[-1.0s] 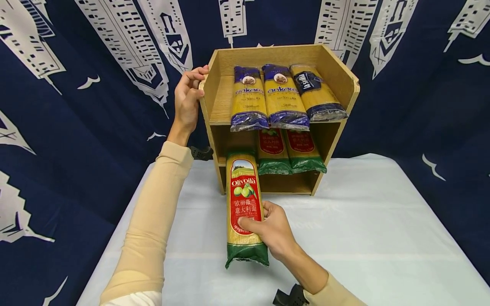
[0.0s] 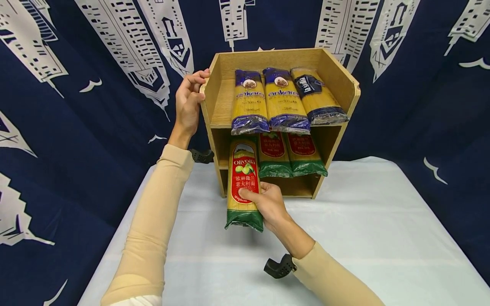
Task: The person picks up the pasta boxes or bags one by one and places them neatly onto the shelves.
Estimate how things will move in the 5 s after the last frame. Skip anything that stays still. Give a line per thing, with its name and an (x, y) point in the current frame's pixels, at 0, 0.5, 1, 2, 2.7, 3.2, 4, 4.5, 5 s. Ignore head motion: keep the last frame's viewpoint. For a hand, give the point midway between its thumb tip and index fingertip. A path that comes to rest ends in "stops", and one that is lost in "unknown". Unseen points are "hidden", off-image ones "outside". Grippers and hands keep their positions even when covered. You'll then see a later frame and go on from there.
green and red Olivoila spaghetti bag: (244, 179) (244, 183) (242, 182) (243, 159) (244, 159) (244, 154) (244, 143) stops
right hand: (249, 188) (256, 198) (246, 206) (249, 178) (239, 212) (238, 197) (240, 180) (240, 179) (245, 182)

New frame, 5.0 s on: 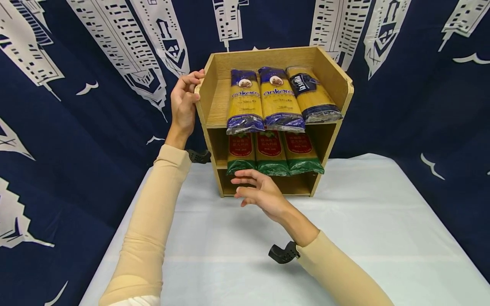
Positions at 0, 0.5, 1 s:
right hand: (241, 181) (256, 190) (275, 196)

